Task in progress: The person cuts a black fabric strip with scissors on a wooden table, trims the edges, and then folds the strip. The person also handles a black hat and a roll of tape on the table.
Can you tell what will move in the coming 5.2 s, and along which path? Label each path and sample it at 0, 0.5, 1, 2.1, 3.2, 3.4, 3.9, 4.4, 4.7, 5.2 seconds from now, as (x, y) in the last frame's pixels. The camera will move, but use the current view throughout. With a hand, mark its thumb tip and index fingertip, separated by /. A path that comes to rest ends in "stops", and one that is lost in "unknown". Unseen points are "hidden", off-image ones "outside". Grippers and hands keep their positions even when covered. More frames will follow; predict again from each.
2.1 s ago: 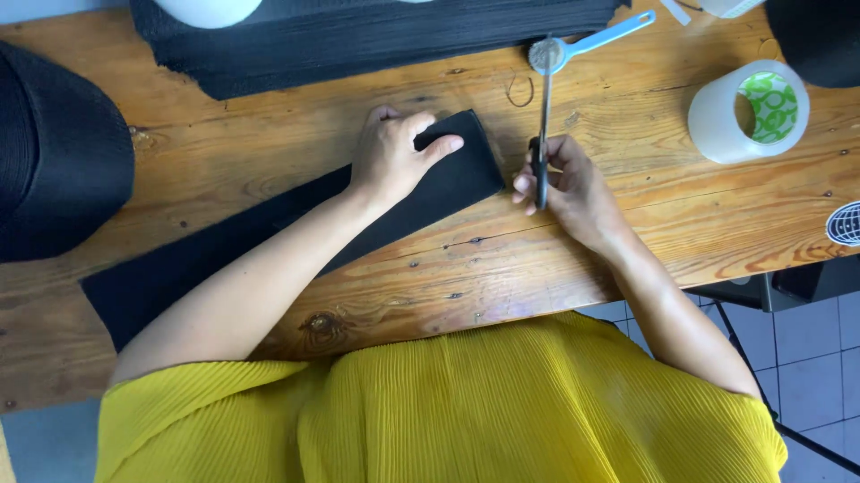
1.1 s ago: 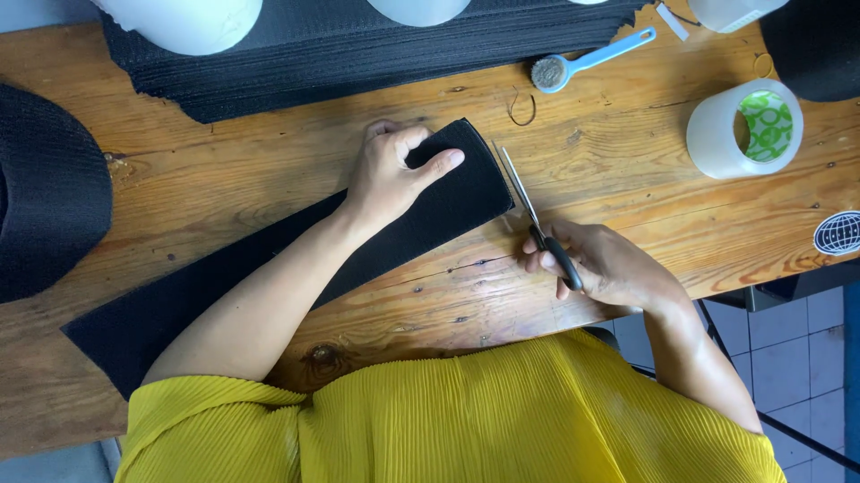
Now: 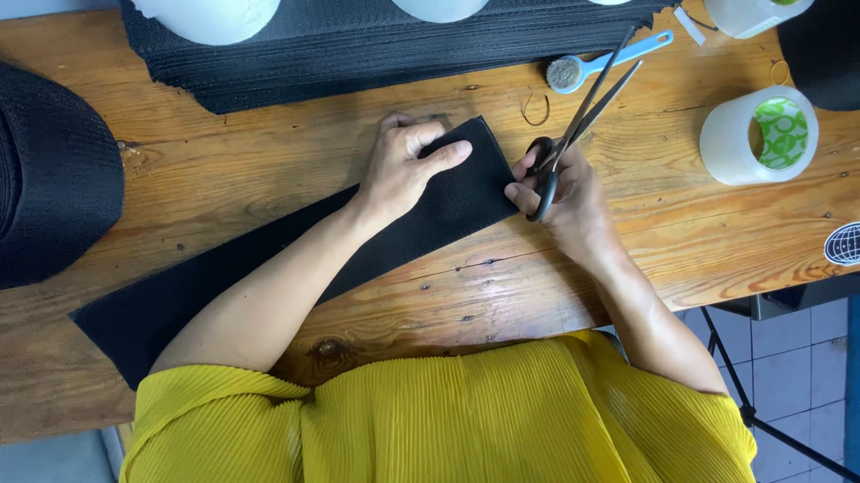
black-handled scissors: (563, 145) (566, 148) (563, 149) (560, 213) (544, 235) (545, 234) (580, 164) (578, 157) (576, 156) (568, 236)
left hand: (470, 145)/(443, 164) (468, 149)/(438, 162) (472, 151)/(442, 158) (477, 155)/(443, 156) (475, 159)/(448, 151) (474, 162)/(445, 151) (475, 163)/(450, 152) (477, 186)/(457, 143) (478, 191)/(444, 158) (477, 186)/(445, 156)
right hand: (504, 189)/(525, 163) (507, 193)/(523, 165) (506, 191)/(525, 161) (541, 250)/(544, 243) (539, 267)/(537, 273) (541, 266)/(536, 275) (517, 212)/(544, 183) (515, 194)/(535, 172) (515, 197)/(536, 173) (556, 272)/(556, 262)

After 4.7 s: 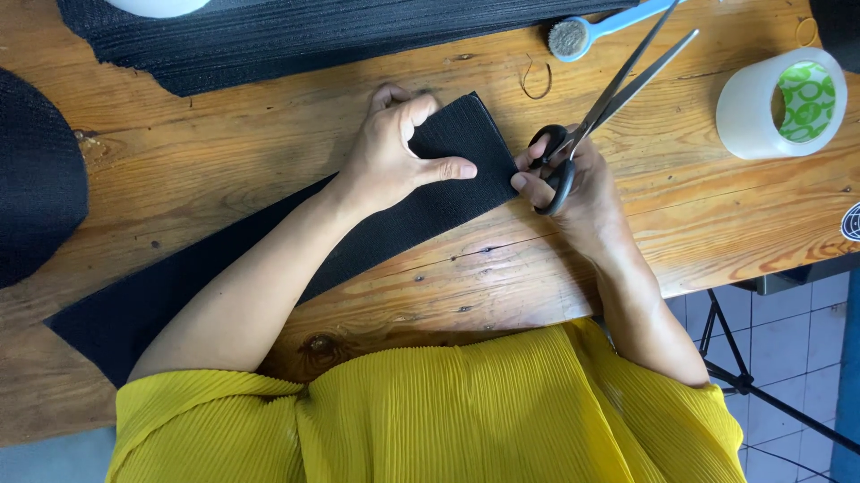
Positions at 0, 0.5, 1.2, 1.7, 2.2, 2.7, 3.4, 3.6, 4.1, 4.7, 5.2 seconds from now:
black-handled scissors: (582, 133) (571, 220) (542, 221) (541, 217) (539, 217) (538, 215) (538, 212) stops
left hand: (474, 174)/(436, 137) (472, 169)/(436, 136) (474, 170)/(441, 134) (474, 169)/(436, 137) (473, 170)/(437, 135) (472, 169)/(440, 135) (473, 170)/(445, 133) (474, 174)/(443, 136) (473, 175)/(453, 129) stops
right hand: (514, 179)/(537, 153) (558, 260)/(558, 247) (550, 266)/(540, 261) (532, 268)/(543, 256) (527, 275)/(552, 254) (529, 272)/(559, 258) (526, 270)/(559, 251) (532, 268)/(558, 256) (531, 271)/(562, 251) (527, 265)/(544, 240) (525, 265)/(530, 218)

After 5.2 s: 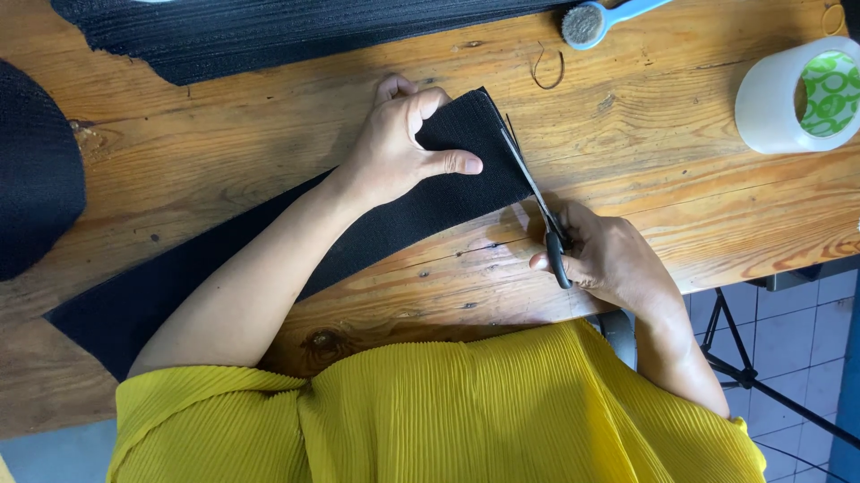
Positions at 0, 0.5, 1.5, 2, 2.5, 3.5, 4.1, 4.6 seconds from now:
left hand: (478, 171)/(455, 122) (475, 172)/(456, 120) (475, 174)/(445, 133) (474, 174)/(447, 135) (474, 175)/(450, 131) (473, 178)/(450, 128) (473, 179)/(448, 128) (469, 157)/(436, 142)
right hand: (530, 263)/(535, 214) (530, 260)/(528, 204) (526, 257)/(539, 217) (526, 254)/(564, 239) (521, 251)/(542, 216) (516, 253)/(531, 204) (517, 249)/(533, 216) (519, 248)/(552, 223)

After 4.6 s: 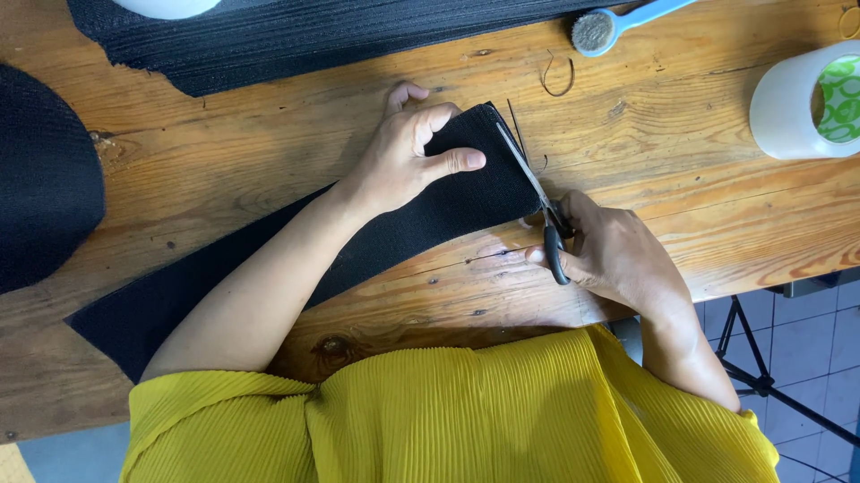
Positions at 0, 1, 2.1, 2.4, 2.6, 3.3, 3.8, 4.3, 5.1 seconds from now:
black-handled scissors: (543, 199) (541, 199) (540, 195) (539, 194) (540, 194) (537, 192) (537, 188) (538, 186) (537, 179)
right hand: (531, 254)/(564, 229) (531, 256)/(561, 227) (532, 254)/(560, 213) (530, 251)/(572, 224) (531, 247)/(556, 206) (526, 246)/(573, 221) (533, 238)/(568, 215) (532, 231)/(571, 214) (552, 223)/(573, 208)

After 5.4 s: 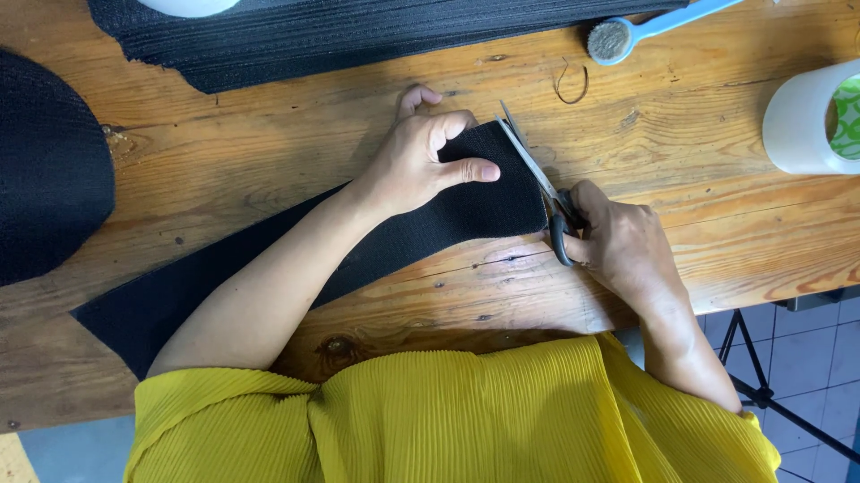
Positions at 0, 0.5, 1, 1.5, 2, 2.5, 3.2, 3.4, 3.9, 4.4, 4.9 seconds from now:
black-handled scissors: (547, 186) (547, 178) (546, 181) (545, 177) (546, 174) (547, 171) stops
left hand: (497, 177)/(443, 154) (495, 176)/(466, 152) (493, 176)/(472, 143) (498, 179)/(439, 155) (496, 180)/(445, 159) (494, 176)/(462, 157) (498, 175)/(454, 166) (498, 175)/(449, 163) (498, 177)/(448, 163) (501, 176)/(446, 161) (496, 177)/(458, 164)
right hand: (556, 230)/(581, 217) (555, 225)/(577, 208) (543, 227)/(577, 214) (554, 224)/(582, 211) (555, 219)/(570, 200) (553, 217)/(582, 204) (556, 210)/(571, 193) (555, 212)/(574, 196) (554, 216)/(581, 202) (554, 206)/(578, 190) (553, 206)/(581, 195)

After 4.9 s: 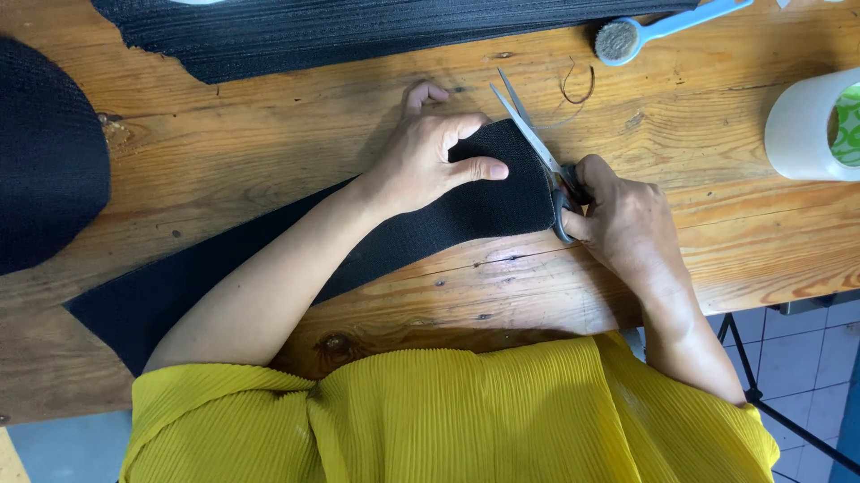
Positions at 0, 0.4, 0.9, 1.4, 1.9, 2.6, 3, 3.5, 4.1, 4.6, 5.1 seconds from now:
black-handled scissors: (552, 165) (553, 163) (552, 162) (552, 156) (552, 156) (553, 160) (635, 114) (613, 142) (572, 144) (557, 147) (553, 149)
left hand: (503, 175)/(465, 160) (505, 145)/(453, 158) (503, 141)/(480, 159) (507, 139)/(478, 162) (508, 140)/(476, 161) (507, 146)/(453, 161) (507, 148)/(455, 160) (506, 147)/(466, 161) (503, 155)/(494, 153) (505, 153)/(503, 150) (506, 153)/(495, 157)
right hand: (558, 205)/(586, 194) (558, 207)/(589, 197) (555, 211)/(578, 191) (558, 205)/(583, 184) (559, 204)/(581, 187) (559, 192)/(585, 193) (591, 174)/(616, 154) (605, 206)/(629, 174) (583, 201)/(601, 166) (578, 192)/(594, 167) (566, 200)/(590, 171)

